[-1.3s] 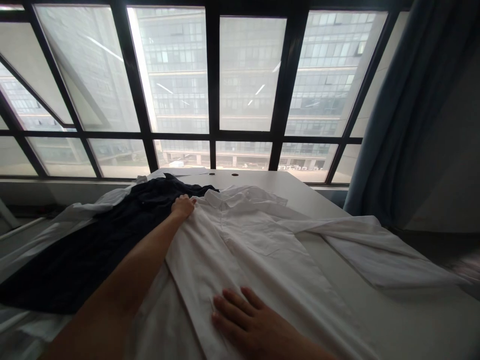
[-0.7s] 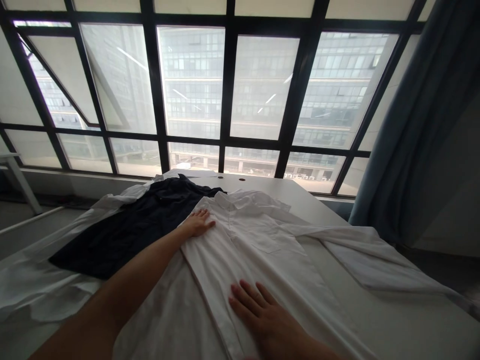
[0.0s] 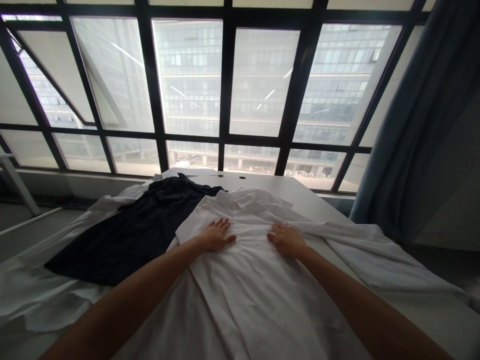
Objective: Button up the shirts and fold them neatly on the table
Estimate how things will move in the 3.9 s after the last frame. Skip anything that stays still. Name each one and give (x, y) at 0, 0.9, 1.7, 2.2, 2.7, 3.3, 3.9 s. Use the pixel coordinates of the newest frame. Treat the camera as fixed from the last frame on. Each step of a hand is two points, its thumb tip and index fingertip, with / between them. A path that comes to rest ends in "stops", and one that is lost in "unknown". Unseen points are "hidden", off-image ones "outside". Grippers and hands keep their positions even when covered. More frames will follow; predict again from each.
white long-sleeved shirt: (244, 272) (244, 272) (250, 263) (234, 283) (237, 276) (246, 275) (238, 295)
left hand: (235, 236)/(231, 222) (213, 215)/(208, 208) (235, 237)/(231, 226) (214, 213)/(223, 220) (231, 233)/(228, 219) (241, 227)/(244, 223) (220, 234)/(215, 234)
right hand: (265, 235)/(269, 226) outside/(213, 328) (316, 220)/(322, 226) (260, 272)/(257, 280) (249, 277)/(247, 255) (296, 240)/(293, 240) (300, 242)/(298, 242)

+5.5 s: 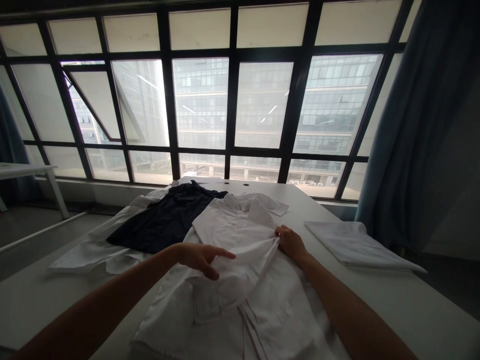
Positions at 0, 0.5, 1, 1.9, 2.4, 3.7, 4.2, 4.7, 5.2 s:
white long-sleeved shirt: (240, 268) (240, 268) (247, 269) (246, 273) (243, 266) (240, 269) (241, 273) (237, 258) (241, 258)
left hand: (219, 277)/(234, 261) (211, 281)/(219, 280) (247, 241)/(238, 238) (250, 261)/(240, 241) (227, 232)/(224, 234) (219, 204)/(218, 207) (217, 203)/(215, 208) (216, 192)/(211, 190) (231, 232)/(227, 222)
right hand: (280, 236)/(277, 237) (280, 240)/(275, 241) (276, 234)/(280, 231) (273, 243)/(281, 233) (267, 218)/(272, 220) (262, 208)/(265, 211) (270, 210)/(273, 214) (268, 197)/(272, 195) (258, 229)/(264, 222)

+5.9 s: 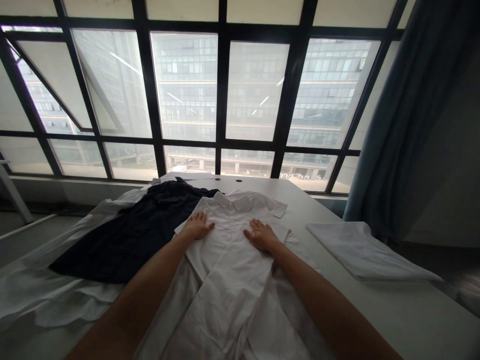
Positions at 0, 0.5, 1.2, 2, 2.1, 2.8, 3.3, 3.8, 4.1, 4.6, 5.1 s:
white long-sleeved shirt: (233, 265) (233, 265) (233, 265) (239, 275) (239, 275) (238, 277) (239, 285) (237, 291) (237, 284) (237, 284) (232, 269)
left hand: (214, 225)/(206, 216) (242, 333)/(251, 292) outside outside outside outside/(245, 349) outside outside (248, 352)/(255, 311) (241, 299)/(242, 270) (212, 273)/(213, 253)
right hand: (245, 232)/(251, 223) (242, 271)/(243, 252) (263, 320)/(289, 325) outside/(306, 354) outside/(312, 352) (254, 318)/(252, 285) outside outside (246, 305)/(238, 279) (244, 254)/(244, 239) (268, 226)/(276, 221)

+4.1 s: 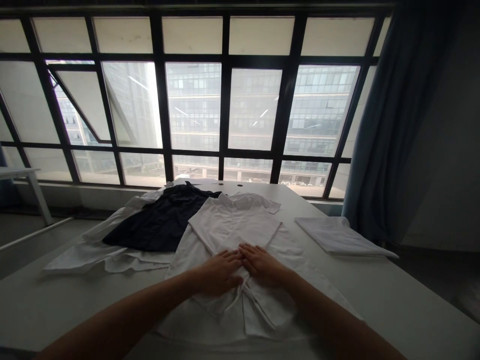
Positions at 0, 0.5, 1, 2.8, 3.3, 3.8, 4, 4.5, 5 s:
left hand: (243, 279)/(249, 262) (240, 259)/(241, 243) (219, 245)/(219, 234) (239, 259)/(237, 257) (234, 263)/(237, 252) (244, 280)/(247, 261) (247, 269)/(248, 258) (248, 229)/(246, 222) (258, 219)/(253, 213)
right hand: (243, 259)/(238, 247) (243, 235)/(244, 226) (263, 218)/(270, 215) (279, 239)/(276, 233) (239, 257)/(238, 247) (246, 287)/(241, 285) (249, 277)/(250, 275) (236, 275)/(235, 252) (238, 277)/(235, 249)

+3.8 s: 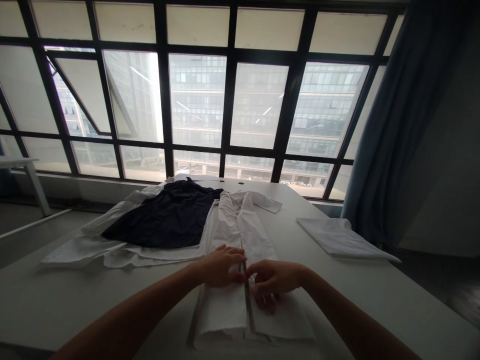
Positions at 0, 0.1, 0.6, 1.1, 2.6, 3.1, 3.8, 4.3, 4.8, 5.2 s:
left hand: (246, 280)/(249, 261) (249, 268)/(250, 258) (249, 228)/(248, 220) (259, 217)/(254, 212) (233, 202)/(228, 197) (244, 213)/(240, 206) (256, 296)/(254, 270) (242, 311)/(254, 292) (207, 278)/(224, 269) (215, 259)/(228, 256)
right hand: (250, 289)/(243, 285) (252, 278)/(252, 276) (238, 275)/(237, 251) (240, 276)/(237, 248) unknown

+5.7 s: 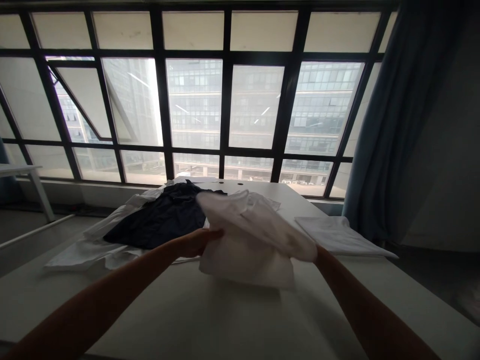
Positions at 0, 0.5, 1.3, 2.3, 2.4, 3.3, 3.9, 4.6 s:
white long-sleeved shirt: (247, 240) (243, 262) (243, 258) (241, 235) (240, 237) (237, 240) (240, 239) (246, 246)
left hand: (216, 230)/(218, 239) (224, 237)/(221, 243) (220, 220)/(215, 217) (231, 243)/(231, 238) (241, 250)/(243, 249) (240, 254)/(241, 241) (250, 271)/(254, 260) (236, 252)/(241, 246)
right hand: (271, 248)/(273, 254) (262, 239)/(266, 247) (264, 230)/(273, 223) (263, 244)/(270, 237) (264, 245)/(271, 237) (242, 253)/(244, 240) (267, 246)/(266, 235) (247, 254)/(245, 242)

